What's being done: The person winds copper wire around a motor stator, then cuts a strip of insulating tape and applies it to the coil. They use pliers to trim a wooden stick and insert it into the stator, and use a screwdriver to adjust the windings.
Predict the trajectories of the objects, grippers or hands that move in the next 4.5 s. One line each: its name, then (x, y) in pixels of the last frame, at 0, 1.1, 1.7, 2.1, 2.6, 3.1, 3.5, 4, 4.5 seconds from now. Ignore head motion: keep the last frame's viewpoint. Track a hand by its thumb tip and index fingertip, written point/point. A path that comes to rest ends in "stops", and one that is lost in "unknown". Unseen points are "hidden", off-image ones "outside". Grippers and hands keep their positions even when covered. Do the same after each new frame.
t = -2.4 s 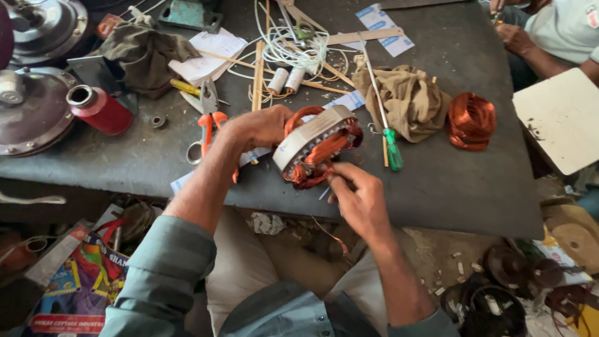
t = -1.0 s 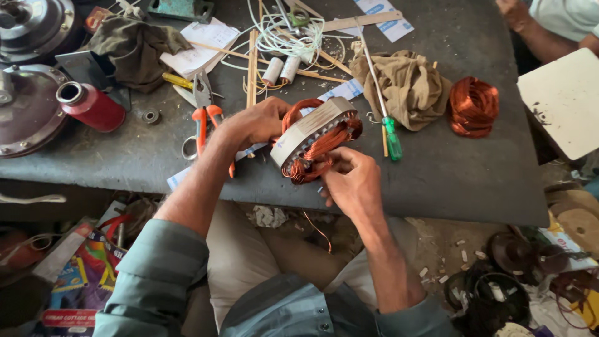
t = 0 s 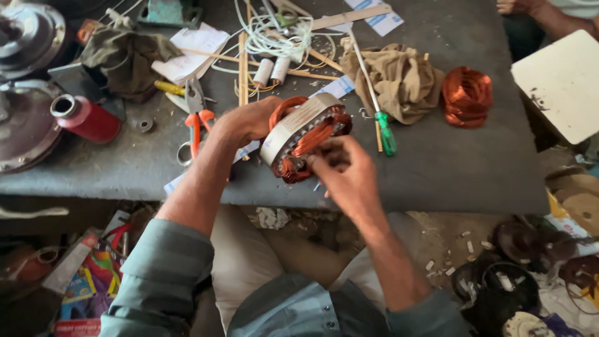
left hand: (298, 131)/(306, 116) (289, 139)/(287, 140) (287, 142)/(283, 144) (289, 146)/(292, 140) (288, 146)/(286, 146) (289, 141)/(289, 141) (288, 139)/(291, 139) (289, 138)/(298, 134) (290, 137)/(288, 139)
right hand: (316, 158)/(321, 153) (328, 161)/(314, 153) (310, 158)/(311, 153) (307, 153)/(307, 147) (319, 190)/(309, 171) (311, 188)/(314, 165) (323, 165)/(313, 153) (304, 161)/(304, 158) (311, 165)/(313, 162)

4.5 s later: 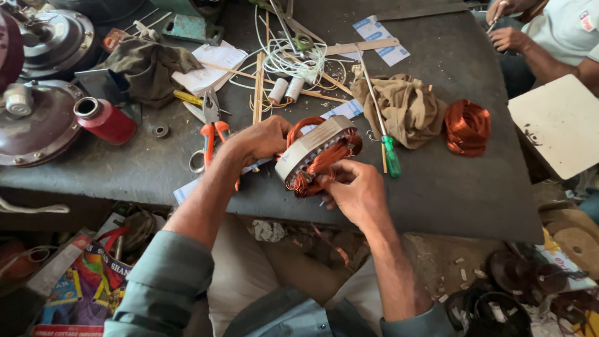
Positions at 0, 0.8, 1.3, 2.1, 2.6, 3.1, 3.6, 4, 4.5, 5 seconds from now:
left hand: (300, 149)/(297, 151) (300, 151)/(304, 147) (303, 153)/(308, 145) (296, 153)/(306, 148) (299, 154)/(304, 150) (298, 152)/(310, 145) (295, 153)/(307, 146) (304, 150)/(309, 148) (312, 137)/(314, 140) (308, 147)/(315, 143)
right hand: (319, 177)/(321, 174) (327, 174)/(324, 173) (321, 172)/(327, 170) (323, 177)/(323, 174) (322, 174)/(327, 169) (322, 173)/(322, 164) (323, 174)/(325, 166) (323, 174)/(325, 157) (322, 173)/(320, 158) (326, 177)/(330, 171)

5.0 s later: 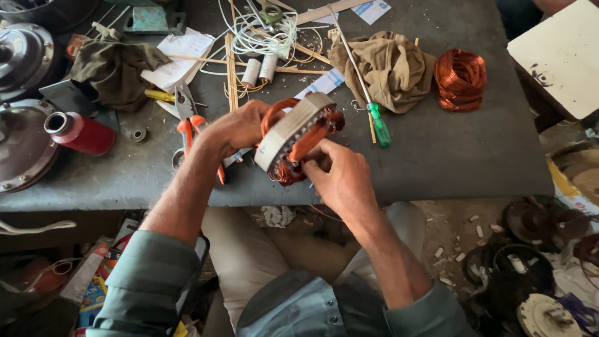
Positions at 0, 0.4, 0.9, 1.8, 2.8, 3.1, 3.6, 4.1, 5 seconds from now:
motor stator with copper coils: (298, 136) (300, 138) (300, 138) (295, 139) (279, 149) stops
orange-handled pliers: (189, 123) (189, 123) (189, 123) (189, 123) (189, 123) (189, 123) (168, 128) (207, 100) (194, 111)
long white and blue insulation strip: (239, 155) (239, 155) (239, 155) (239, 155) (239, 155) (204, 164) (127, 183) outside outside
left hand: (287, 134)/(295, 128) (288, 133)/(296, 127) (291, 126)/(299, 119) (291, 138)/(301, 119) (165, 229)/(168, 223) (156, 216)/(162, 211) (157, 218)/(161, 200) (164, 231)/(159, 200) (149, 221)/(148, 202)
right hand: (306, 164)/(310, 157) (305, 162)/(306, 152) (305, 159)/(311, 163) (304, 157)/(308, 162) (293, 299)/(288, 286) (194, 243)/(198, 223) (159, 173)/(165, 134) (179, 159)/(198, 124) (182, 154)/(203, 152)

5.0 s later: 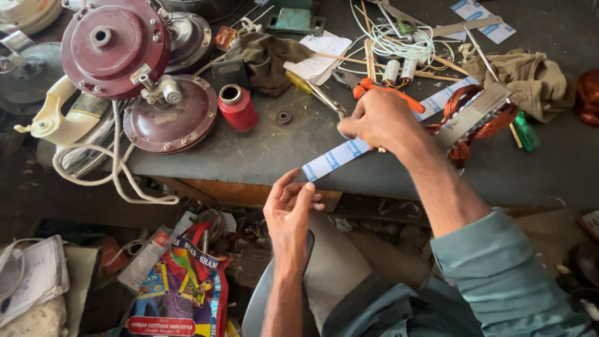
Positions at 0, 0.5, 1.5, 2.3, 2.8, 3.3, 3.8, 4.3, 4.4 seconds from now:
metal scissors: (341, 112) (332, 124) (354, 231) (344, 220) (343, 217) (341, 215) (343, 217) (339, 208) (338, 207)
long white and blue insulation strip: (360, 145) (360, 145) (369, 147) (371, 142) (375, 139) (378, 136) (380, 135) (384, 134) (383, 124)
left hand: (309, 186)/(299, 170) (312, 185)/(305, 170) (315, 175)/(311, 167) (310, 173)/(311, 167) stops
right hand: (344, 129)/(356, 131) (334, 152)/(349, 144) (346, 257)/(358, 262) (336, 239)/(346, 243) (339, 236)/(348, 240) (338, 239)/(345, 241) (339, 240)/(350, 241) (332, 231)/(344, 232) (332, 232)/(343, 233)

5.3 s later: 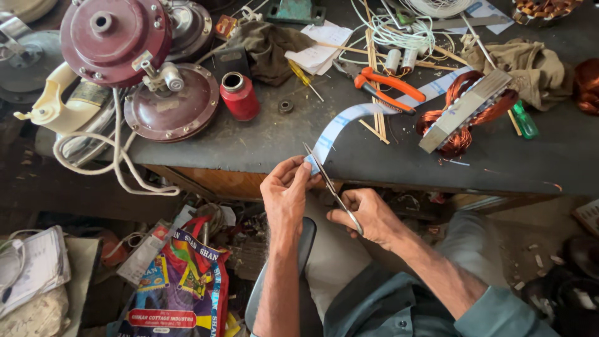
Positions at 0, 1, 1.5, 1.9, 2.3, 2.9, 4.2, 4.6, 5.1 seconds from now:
metal scissors: (332, 189) (391, 231) (393, 249) (390, 248) (389, 246) (389, 245) (395, 246) (393, 248) (387, 252)
long white and blue insulation strip: (382, 108) (382, 123) stops
left hand: (306, 164)/(306, 157) (357, 197)/(338, 168) (361, 194)/(358, 181) (361, 195)/(357, 181) (361, 196)/(358, 180) (360, 195)/(356, 181) (357, 195)/(345, 164) (357, 195)/(346, 166) (356, 194)/(348, 172)
right hand: (328, 216)/(346, 221) (384, 259)/(386, 255) (387, 286)/(394, 283) (384, 280)/(395, 281) (379, 280)/(395, 281) (381, 277)/(400, 281) (387, 275)/(394, 275) (385, 278)/(394, 279) (382, 284)/(391, 282)

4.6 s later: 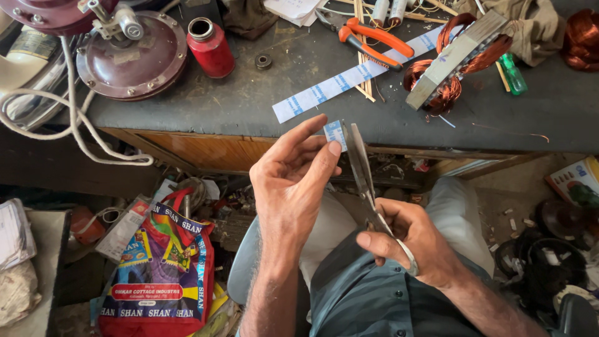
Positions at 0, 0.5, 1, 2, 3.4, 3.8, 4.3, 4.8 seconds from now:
small white and blue insulation piece: (335, 136) (334, 140) (335, 140) (338, 141) (344, 145) (342, 144) (347, 139) (340, 134)
left hand: (334, 146)/(324, 117) (334, 146)/(326, 125) (334, 148)/(327, 126) (336, 148)/(331, 125) (343, 150)/(337, 129) (342, 150)/(337, 129) (345, 151)/(341, 140) (341, 151)/(324, 118)

